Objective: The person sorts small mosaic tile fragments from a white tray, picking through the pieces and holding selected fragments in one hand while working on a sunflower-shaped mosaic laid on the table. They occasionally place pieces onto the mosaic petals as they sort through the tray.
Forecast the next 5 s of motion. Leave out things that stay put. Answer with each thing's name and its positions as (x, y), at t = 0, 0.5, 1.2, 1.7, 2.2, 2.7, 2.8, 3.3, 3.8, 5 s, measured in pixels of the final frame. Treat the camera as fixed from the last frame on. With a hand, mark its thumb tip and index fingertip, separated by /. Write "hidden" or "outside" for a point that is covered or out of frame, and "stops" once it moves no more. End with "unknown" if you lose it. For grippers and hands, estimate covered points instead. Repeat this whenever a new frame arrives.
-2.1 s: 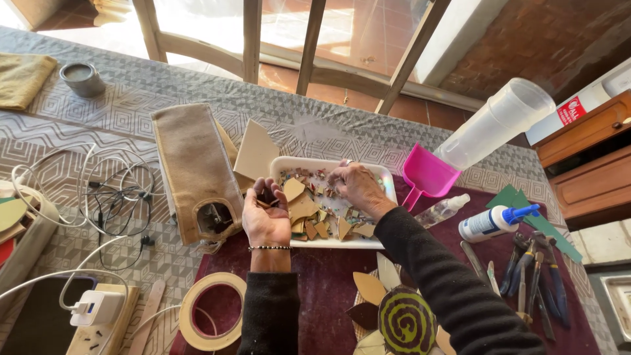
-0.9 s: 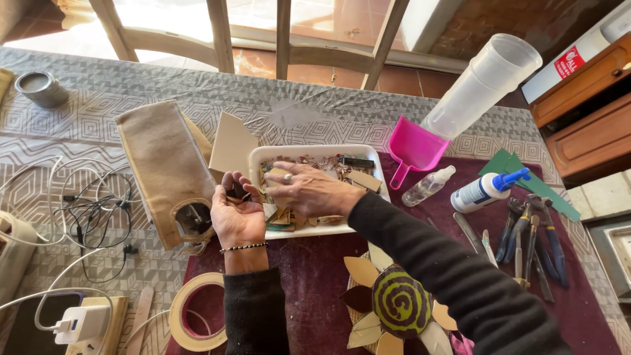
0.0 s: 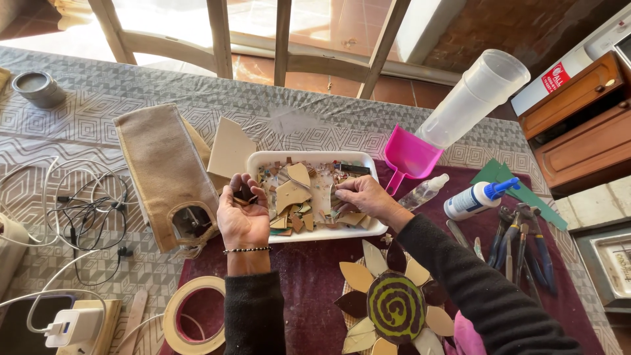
handful of small tile fragments: (244, 193) (244, 194) (253, 193) (250, 210) (232, 214) (233, 213) (234, 212) (243, 211) (252, 211) hidden
tan leaf-shaped tile piece: (299, 175) (299, 175) (299, 175) (299, 175) (299, 175) (299, 175) (299, 175) (297, 174) (340, 199) hidden
left hand: (224, 188)/(237, 177) (223, 188)/(236, 177) (234, 182)/(248, 174) (225, 204)/(247, 189) (209, 210)/(226, 195) (210, 209)/(226, 194) (211, 207)/(227, 194) (218, 206)/(237, 194) (229, 204)/(247, 193) (269, 196)/(285, 186)
right hand: (338, 192)/(331, 192) (308, 228)/(306, 214) (329, 228)/(328, 225) (292, 190)/(287, 184) (320, 221)/(312, 205) (334, 197)/(332, 183) (328, 194)/(328, 180) (295, 184)/(297, 164) (327, 215)/(331, 199) (295, 181)/(285, 193)

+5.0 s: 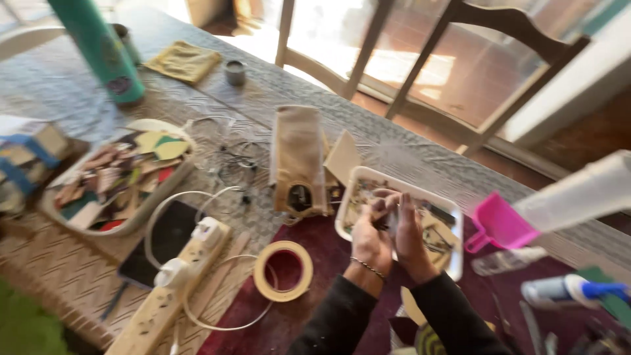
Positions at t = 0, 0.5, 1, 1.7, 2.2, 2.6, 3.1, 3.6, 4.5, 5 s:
handful of small tile fragments: hidden (344, 207) (332, 209) (331, 209) (330, 209) (332, 209) (350, 211) (326, 210) stops
large notched tan tile piece: (387, 211) (387, 211) (381, 214) (445, 233) (450, 228) stops
yellow triangular tile fragment: hidden hidden hidden hidden hidden (397, 209) (377, 207) (326, 214) stops
left hand: (369, 205)/(386, 201) (328, 193)/(340, 187) (318, 195)/(329, 187) (319, 195)/(331, 188) (319, 196)/(330, 189) (319, 196)/(331, 189) (333, 197)/(350, 195) (312, 193)/(323, 186) (318, 194)/(327, 188) (317, 194)/(326, 189)
right hand: (405, 198)/(388, 206) (443, 196)/(437, 213) (386, 223)/(384, 196) (454, 219)/(447, 202) (388, 199)/(396, 192) (401, 216)/(406, 216) (385, 222)/(390, 218) (373, 239)/(375, 224) (432, 218)/(430, 205) (359, 230)/(364, 221)

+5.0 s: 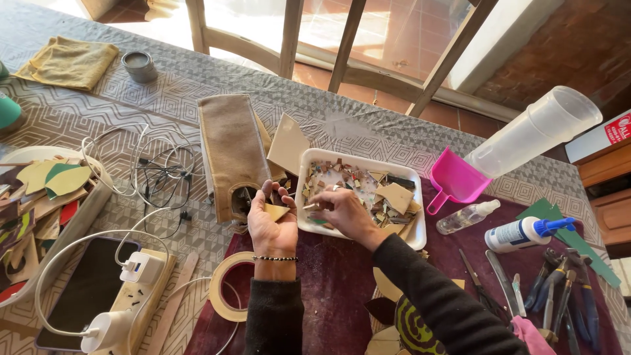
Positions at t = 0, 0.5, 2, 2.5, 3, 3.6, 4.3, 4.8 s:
handful of small tile fragments: (275, 205) (301, 207) (305, 207) (281, 207) stops
yellow triangular tile fragment: (276, 211) (301, 212) hidden hidden hidden hidden hidden hidden
pale yellow pointed tile fragment: (312, 206) (322, 192) (305, 208) (284, 207) stops
left hand: (259, 190)/(268, 183) (282, 187)/(299, 179) (285, 187)/(300, 181) (264, 189)/(274, 178) stops
right hand: (311, 218)/(315, 207) (329, 204)/(328, 198) (344, 191)/(337, 189) (353, 179)/(350, 175) (339, 197)/(338, 192) (339, 194)/(337, 190) (340, 211)/(338, 205) (352, 201)/(346, 196)

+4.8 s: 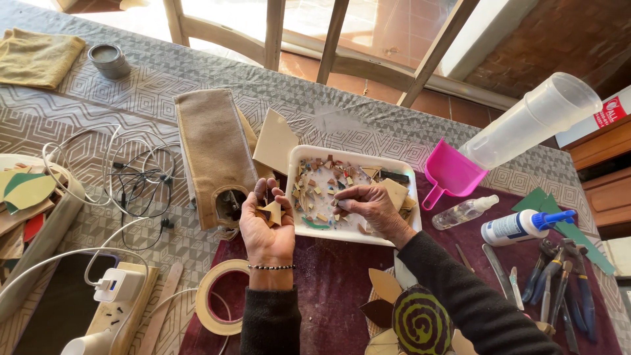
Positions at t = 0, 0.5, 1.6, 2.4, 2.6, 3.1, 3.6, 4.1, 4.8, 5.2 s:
right hand: (344, 201)/(337, 196) (311, 221)/(308, 216) (296, 203)/(290, 195) (315, 170)/(312, 163) (314, 172)/(310, 165) (322, 164)/(317, 158) (331, 173)/(322, 169) (313, 188)/(310, 182) (319, 205)/(298, 201) (339, 186)/(325, 177)

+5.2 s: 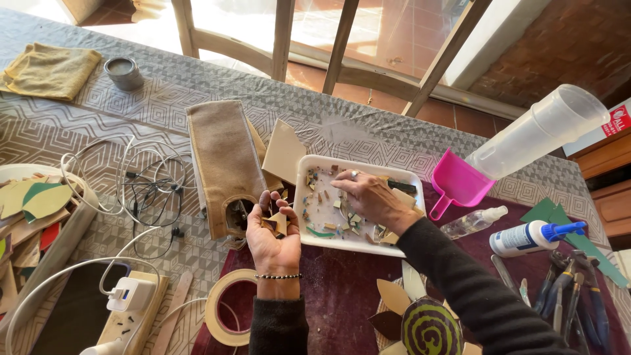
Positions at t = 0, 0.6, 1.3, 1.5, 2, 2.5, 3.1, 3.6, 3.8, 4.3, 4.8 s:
handful of small tile fragments: (275, 221) (277, 223) (277, 219) (277, 218) (282, 215) (290, 218) (301, 219) (323, 221) (304, 217) (297, 218) (291, 221)
large notched tan tile piece: (402, 199) (402, 199) (402, 199) (402, 199) (402, 199) (402, 199) (402, 199) (395, 202) (393, 203) (387, 209) (325, 195)
pale yellow pointed tile fragment: (279, 220) (281, 222) (280, 218) (282, 217) (287, 215) (295, 217) (306, 218) (327, 221) (309, 217) (301, 219) (295, 221)
left hand: (256, 204)/(266, 192) (258, 206)/(267, 194) (261, 202)/(269, 190) (261, 200)/(270, 188) (267, 196)/(274, 185) (274, 197)/(286, 188) (285, 198)/(298, 189) (312, 199)/(322, 192) (290, 199)/(301, 191) (282, 200)/(292, 191) (274, 203)/(284, 192)
right hand: (347, 194)/(333, 185) (326, 183)/(313, 175) (379, 221)/(376, 204) (341, 258)/(359, 215) (368, 221)/(366, 213) (373, 219)/(369, 213) (376, 214)/(373, 210) (370, 199)/(366, 191) (387, 222)/(395, 194) (387, 210)/(388, 198) (369, 190)/(360, 184)

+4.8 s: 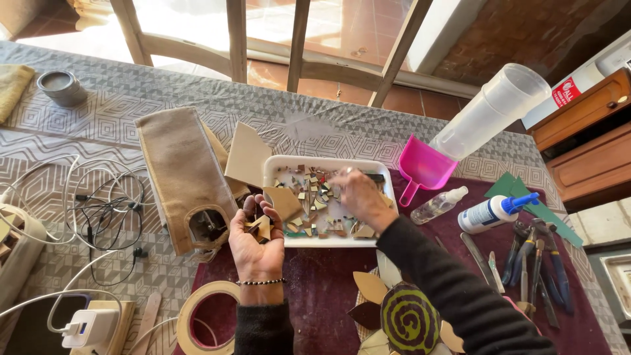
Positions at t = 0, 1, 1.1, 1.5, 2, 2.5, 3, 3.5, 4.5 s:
handful of small tile fragments: (259, 226) (266, 225) (267, 226) (259, 225) (258, 222) (260, 222) (266, 224) (285, 222) (276, 224)
pale yellow pointed tile fragment: (263, 226) (270, 224) (272, 226) (264, 226) (263, 222) (265, 222) (271, 224) (291, 222) (281, 224)
tan leaf-shaped tile piece: hidden (367, 196) (360, 194) (298, 197) stops
left hand: (239, 210)/(248, 197) (248, 209)/(257, 198) (248, 209)/(258, 198) (243, 210)/(251, 198) (242, 208)/(250, 196) (244, 206)/(251, 195) (249, 205)/(257, 194) (268, 199)/(278, 192) (256, 205)/(267, 195)
right hand: (337, 185)/(327, 181) (360, 210)/(371, 190) (352, 206)/(369, 196) (354, 186)/(350, 178) (339, 187)/(331, 171) (375, 215)/(378, 208) (374, 218)/(374, 214) (349, 222)/(346, 213) (345, 224)/(345, 225)

